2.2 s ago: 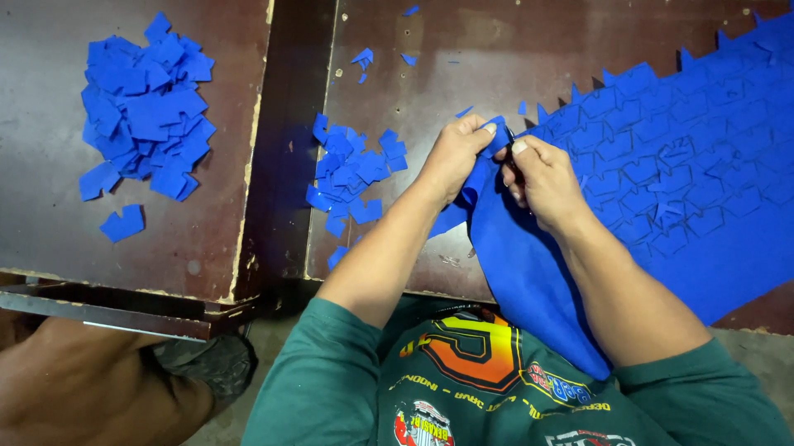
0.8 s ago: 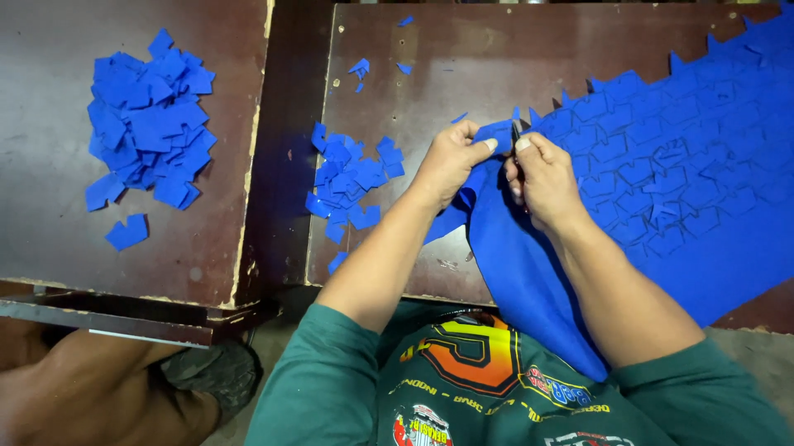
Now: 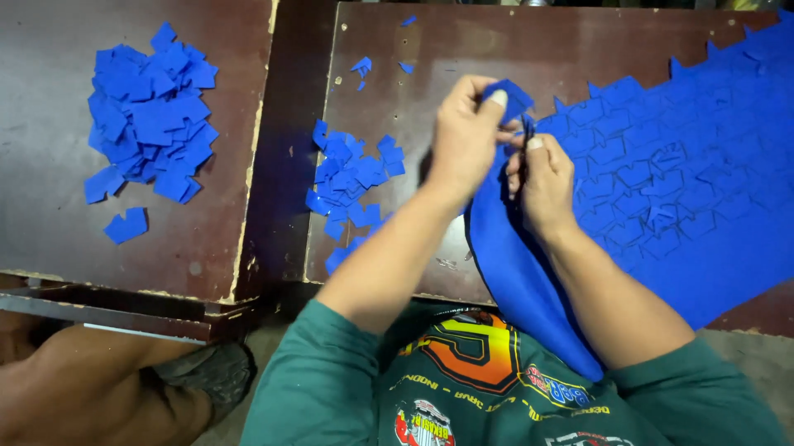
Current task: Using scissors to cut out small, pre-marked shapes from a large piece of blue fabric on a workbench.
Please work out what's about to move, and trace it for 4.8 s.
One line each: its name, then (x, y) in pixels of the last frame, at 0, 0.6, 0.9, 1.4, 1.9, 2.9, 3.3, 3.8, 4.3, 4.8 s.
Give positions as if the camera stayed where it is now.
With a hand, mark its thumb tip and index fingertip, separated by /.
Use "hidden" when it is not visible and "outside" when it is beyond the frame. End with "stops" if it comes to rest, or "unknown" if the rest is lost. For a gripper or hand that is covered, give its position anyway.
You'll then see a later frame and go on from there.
small red-handled scissors: (526, 142) (558, 179) (549, 179) (565, 144) (571, 142) (583, 144) (583, 143) (582, 141) (579, 145) (570, 162)
large marked blue fabric sheet: (650, 216) (650, 216) (650, 216) (650, 216) (656, 214) (669, 220) (661, 214) stops
small blue fabric cutout: (509, 99) (515, 131) (515, 134) (529, 146) (535, 153) (544, 154) (546, 152) (545, 152) (546, 148) (527, 132)
small pile of blue fabric pieces: (349, 176) (349, 176) (349, 176) (349, 176) (349, 176) (349, 176) (359, 134) (330, 161) (347, 161) (347, 161)
left hand: (501, 95)/(506, 93) (513, 134)/(516, 129) (515, 134)/(516, 133) (522, 149)/(525, 141) (380, 138)/(387, 130) (571, 55)/(572, 58) (438, 92)/(411, 49) (391, 131)/(382, 109) (553, 157)/(544, 148) (524, 137)/(521, 132)
right hand: (533, 138)/(515, 146) (566, 157)/(544, 152) (553, 168)/(535, 162) (541, 150)/(557, 123) (547, 149)/(556, 130) (557, 150)/(568, 131) (556, 147)/(569, 130) (555, 149)/(566, 129) (555, 151)/(567, 128) (586, 141)/(565, 128)

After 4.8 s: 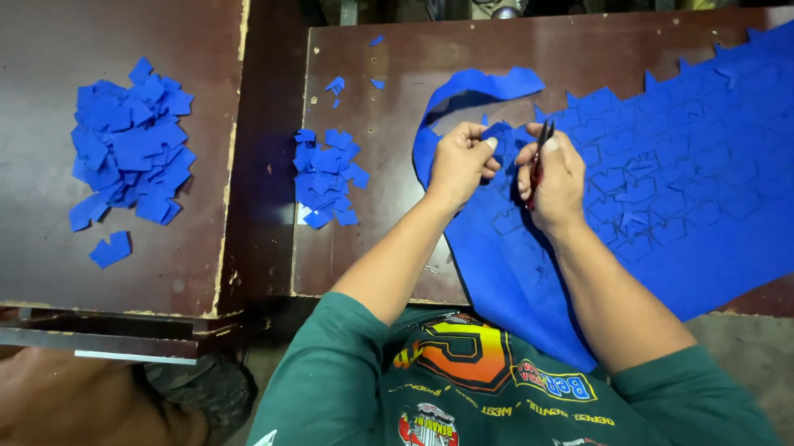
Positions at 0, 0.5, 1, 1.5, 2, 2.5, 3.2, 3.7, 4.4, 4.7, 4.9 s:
small red-handled scissors: (538, 161) (504, 161) (505, 153) (504, 152) (504, 152) (505, 150) (508, 149) (510, 148) (519, 156) (527, 167) (520, 168)
right hand: (550, 140)/(530, 130) (507, 161)/(494, 158) (510, 157)/(496, 159) (508, 155)/(496, 160) (509, 155)/(498, 159) (510, 155)/(499, 159) (512, 153)/(504, 163) (515, 153)/(506, 162) (523, 149)/(506, 146) (534, 146)/(520, 138) (523, 150)/(504, 149)

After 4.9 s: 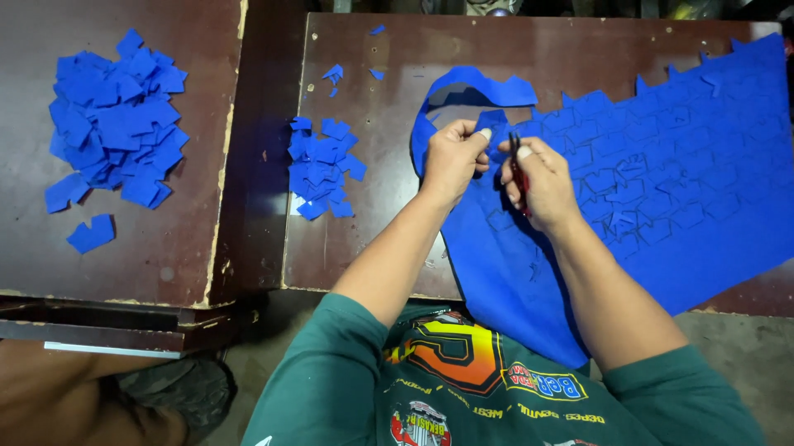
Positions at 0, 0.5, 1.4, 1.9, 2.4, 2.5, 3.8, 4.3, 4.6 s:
small red-handled scissors: (517, 166) (500, 150) (495, 152) (497, 149) (497, 149) (497, 149) (503, 149) stops
right hand: (521, 148)/(503, 146) (506, 155)/(491, 158) (501, 157)/(489, 163) (501, 155)/(489, 160) (501, 153)/(490, 158) (501, 153)/(490, 158) (507, 155)/(493, 160) (503, 150)/(496, 169) (504, 152)/(498, 165)

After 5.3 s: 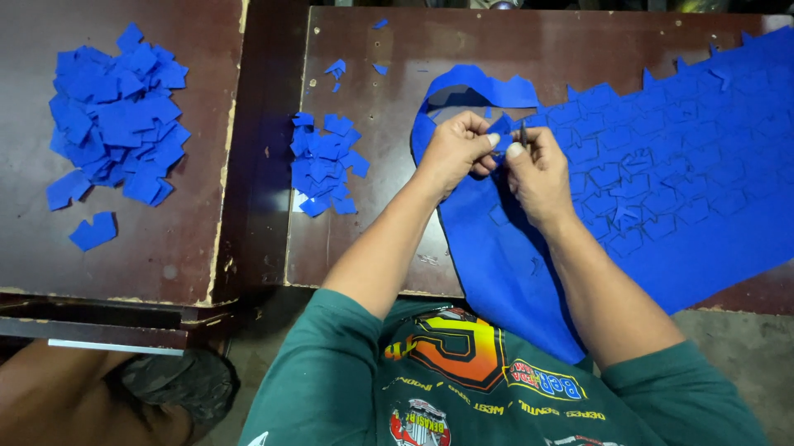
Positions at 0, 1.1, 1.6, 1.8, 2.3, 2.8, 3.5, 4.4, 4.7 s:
small red-handled scissors: (522, 136) (506, 155) (511, 149) (506, 149) (503, 146) (503, 144) (504, 145) (522, 154) (527, 160)
left hand: (495, 139)/(492, 136) (483, 120)/(481, 121) (491, 130)/(490, 129) (492, 131)/(493, 134) (489, 135)/(492, 139) (491, 139)/(494, 144) (492, 141)/(495, 146) (490, 135)/(488, 135) (490, 136)/(486, 136)
right hand: (513, 146)/(512, 141) (514, 157)/(496, 154) (517, 151)/(497, 150) (514, 149)/(496, 152) (510, 149)/(495, 152) (510, 149)/(498, 154) (509, 148)/(497, 151) (528, 143)/(509, 143) (535, 142)/(515, 138)

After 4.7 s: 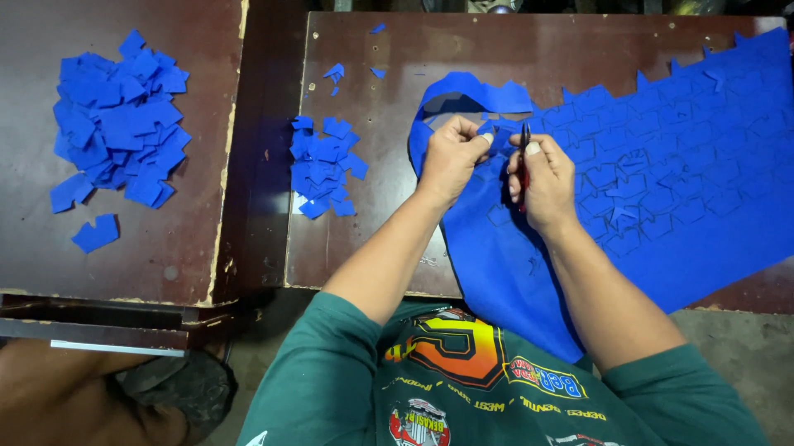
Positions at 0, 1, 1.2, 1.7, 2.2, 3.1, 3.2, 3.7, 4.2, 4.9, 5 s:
small red-handled scissors: (524, 161) (502, 152) (507, 157) (502, 150) (509, 157) (501, 151) stops
right hand: (531, 143)/(512, 140) (511, 152)/(493, 159) (514, 153)/(497, 159) (511, 153)/(495, 163) (516, 150)/(498, 156) (509, 152)/(495, 161) stops

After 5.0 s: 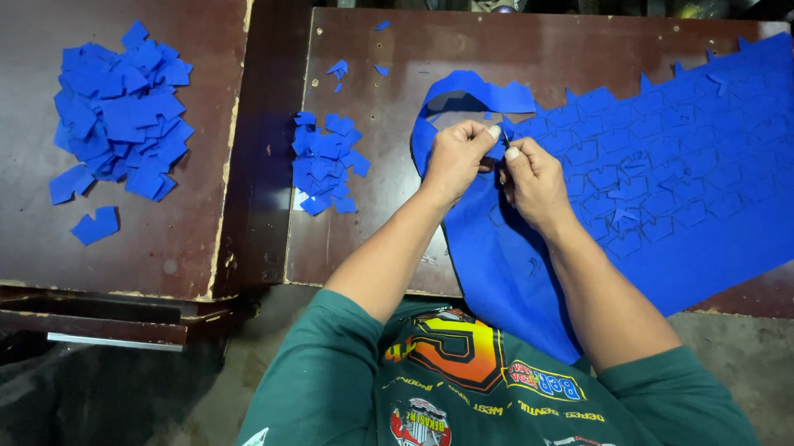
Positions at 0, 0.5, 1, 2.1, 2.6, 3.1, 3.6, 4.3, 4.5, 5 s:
small red-handled scissors: (507, 145) (508, 143) (511, 142) (511, 146) (591, 137) (605, 135) (626, 136) (632, 143) (621, 146) (567, 135)
large marked blue fabric sheet: (624, 201) (624, 201) (624, 201) (624, 201) (637, 205) (660, 198) (679, 202) (705, 210) (701, 198) (666, 164)
left hand: (494, 133)/(496, 140) (498, 134)/(499, 141) (502, 138)/(502, 143) (400, 133)/(395, 102) (477, 182)/(473, 151) (470, 128)/(473, 109) (488, 155)/(494, 133) (562, 189)/(574, 152) (549, 208)/(552, 161) (530, 206)/(547, 167)
right hand: (512, 149)/(499, 159) (513, 147)/(499, 158) (516, 147)/(505, 158) (517, 149)/(501, 155) (581, 147)/(596, 133) (602, 147)/(617, 125) (624, 149)/(641, 145) (643, 143)/(642, 138) (631, 146)/(629, 135) (582, 133)/(565, 116)

